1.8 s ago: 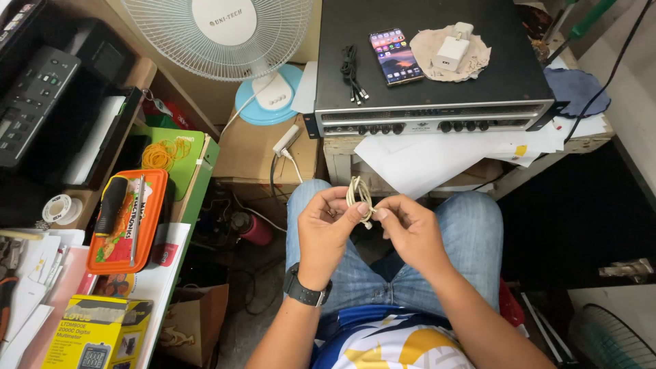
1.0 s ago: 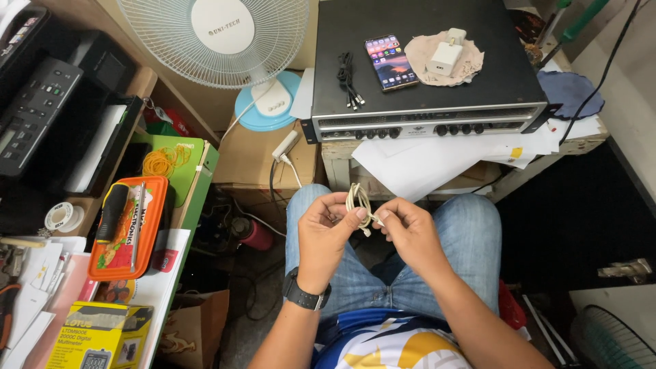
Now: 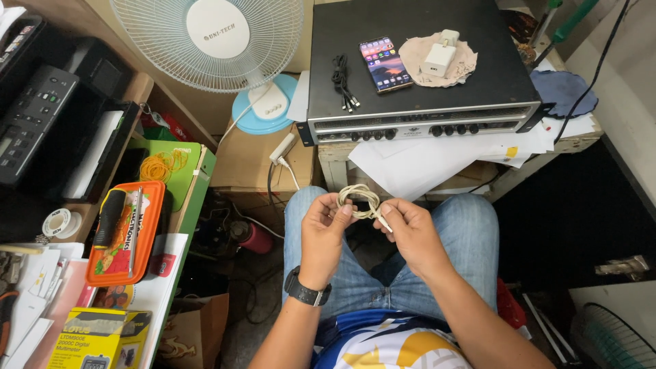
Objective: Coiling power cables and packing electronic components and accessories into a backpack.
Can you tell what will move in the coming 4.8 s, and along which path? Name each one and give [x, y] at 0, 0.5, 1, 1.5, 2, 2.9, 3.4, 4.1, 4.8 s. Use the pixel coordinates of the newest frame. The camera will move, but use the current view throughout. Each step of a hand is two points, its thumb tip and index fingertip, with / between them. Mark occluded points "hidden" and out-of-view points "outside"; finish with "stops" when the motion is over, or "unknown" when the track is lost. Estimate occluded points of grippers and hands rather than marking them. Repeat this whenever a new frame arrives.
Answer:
coiled white USB cable: [359, 201] [355, 208] [349, 207] [348, 205] [345, 156] [330, 71] stops
left hand: [349, 205]/[345, 199] [368, 210]/[351, 213] [364, 206]/[345, 212] [360, 200]/[346, 205] [351, 153]/[353, 148] [319, 61]/[317, 45] [381, 158]/[382, 146] [387, 156]/[386, 153] [273, 195]/[277, 195]
right hand: [384, 206]/[374, 214] [382, 209]/[377, 215] [393, 207]/[383, 212] [411, 206]/[405, 206] [388, 158]/[387, 165] [395, 142]/[391, 151] [385, 164]/[373, 165] [401, 175]/[389, 168] [350, 206]/[343, 203]

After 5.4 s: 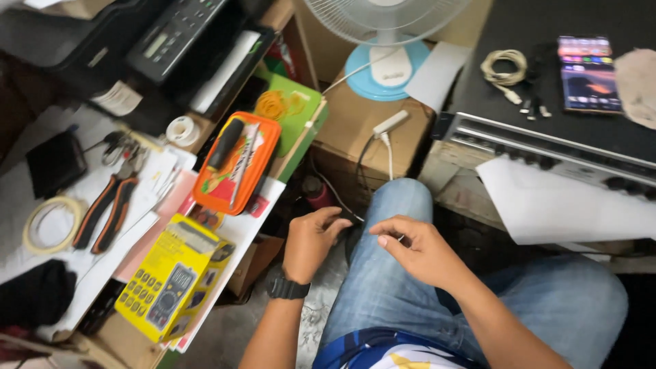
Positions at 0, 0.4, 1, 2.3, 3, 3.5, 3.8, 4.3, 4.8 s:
left hand: [348, 220]/[341, 210] [344, 240]/[345, 246] [374, 220]/[377, 202] [402, 227]/[387, 166] [292, 191]/[350, 185] [315, 221]/[346, 215] [313, 199]/[342, 201] [306, 204]/[345, 210] [300, 207]/[339, 200]
right hand: [380, 238]/[369, 232] [362, 237]/[353, 230] [397, 186]/[369, 185] [382, 158]/[327, 162] [360, 210]/[349, 176] [321, 260]/[298, 218] [329, 211]/[309, 174] [335, 200]/[322, 165] [314, 203]/[309, 169]

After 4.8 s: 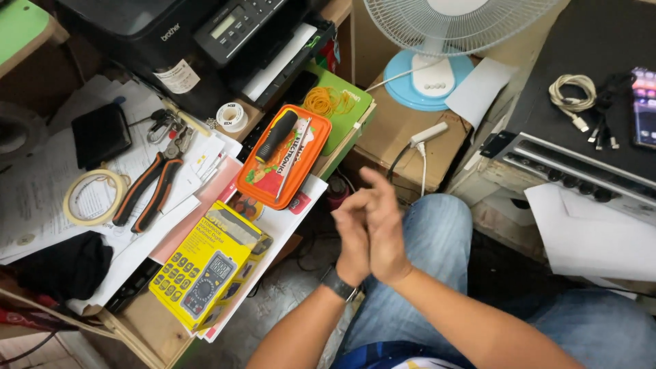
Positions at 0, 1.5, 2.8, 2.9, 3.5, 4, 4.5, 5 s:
yellow-black screwdriver and thin metal tool: [283, 139] [283, 139] [283, 139] [283, 139] [294, 130] [301, 135] [249, 149] [205, 231]
left hand: [343, 208]/[380, 206] [327, 188]/[358, 179] [271, 220]/[258, 203] [289, 198]/[267, 174] [301, 142]/[286, 118] [295, 150]/[292, 130] [266, 146]/[249, 146] [218, 226]/[229, 233]
right hand: [372, 207]/[363, 172] [385, 220]/[350, 183] [313, 151]/[293, 154] [325, 145]/[311, 142] [358, 114]/[348, 114] [341, 120]/[327, 122] [329, 119]/[319, 130] [222, 142]/[210, 149]

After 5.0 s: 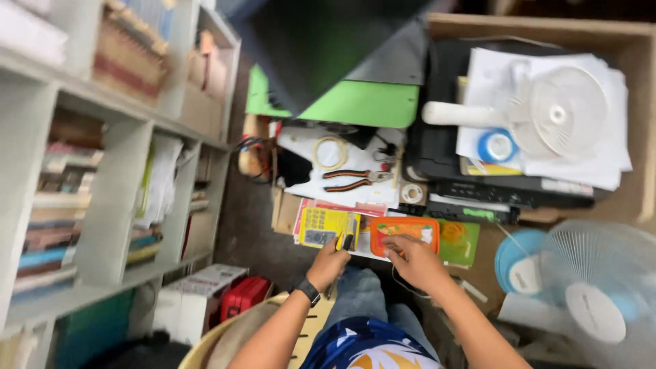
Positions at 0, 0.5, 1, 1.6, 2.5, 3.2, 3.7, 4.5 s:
yellow-black screwdriver and thin metal tool: [343, 241] [335, 260] [313, 262] [234, 241] [180, 320] outside [113, 348] [227, 309]
dark gray backpack: [133, 354] [133, 354] [133, 354] [133, 354] [133, 354] outside outside outside
pale yellow plastic chair: [256, 333] [256, 333] [256, 333] outside outside outside stops
left hand: [350, 256]/[348, 248] [339, 252]/[340, 251] [317, 256]/[323, 248] [220, 348]/[221, 348] outside outside outside [67, 324]/[67, 320]
right hand: [388, 251]/[382, 241] [355, 292]/[347, 261] [316, 277]/[306, 246] [233, 255]/[236, 243] [179, 344]/[185, 327] outside outside/[107, 347] [209, 311]/[258, 247]

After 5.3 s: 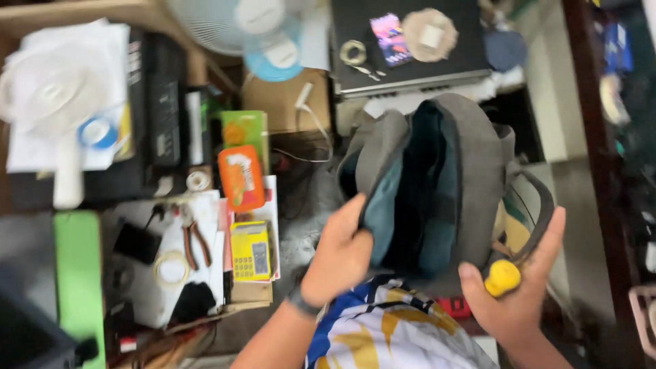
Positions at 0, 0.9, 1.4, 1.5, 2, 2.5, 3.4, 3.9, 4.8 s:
yellow-black screwdriver and thin metal tool: [502, 278] [471, 217] [457, 61] [453, 44] [445, 34] [445, 40] stops
dark gray backpack: [430, 190] [438, 171] [417, 176] [418, 173] [417, 169] [423, 175] [435, 177] [416, 152] [402, 148]
black cloth item: hidden hidden hidden hidden hidden hidden hidden [434, 180] outside
left hand: [361, 236]/[362, 231] [409, 184]/[411, 177] [420, 185]/[412, 183] [420, 185]/[410, 184] [424, 182]/[407, 178] [404, 161]/[398, 165] [406, 160]/[400, 169] [412, 157]/[403, 166] [411, 167]/[397, 167]
right hand: [470, 265]/[557, 214] [454, 209]/[480, 198] [447, 67]/[455, 64] [444, 52]/[456, 48] [438, 38]/[461, 28] [433, 170]/[434, 168] [381, 187]/[391, 182] [442, 158]/[455, 147] outside

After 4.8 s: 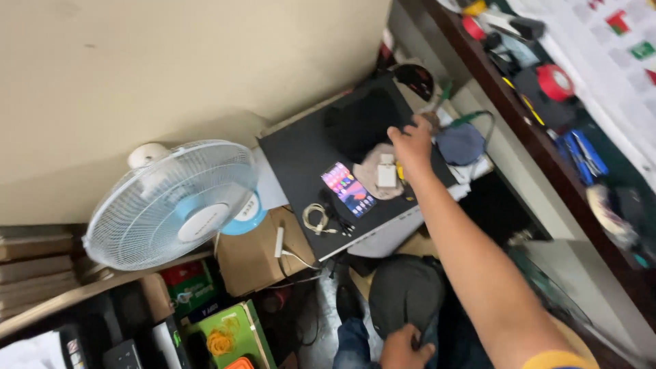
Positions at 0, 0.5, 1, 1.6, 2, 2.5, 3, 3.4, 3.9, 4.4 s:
dark gray backpack: [410, 297] [442, 325] [448, 300] [448, 300] [448, 300] [448, 300] [448, 300] [448, 300] [434, 305] [445, 311]
yellow multimeter box: outside outside outside outside outside outside outside [432, 354] [538, 355] [500, 340]
left hand: [434, 345]/[418, 345] [399, 318]/[400, 326] [428, 361]/[416, 355] outside outside outside outside [351, 348]/[358, 343] [448, 331]/[435, 317] [429, 341]/[423, 330]
right hand: [392, 133]/[413, 124] [445, 326]/[461, 310] [448, 326]/[457, 305] outside outside outside outside outside/[455, 354] outside [500, 360]/[525, 346]

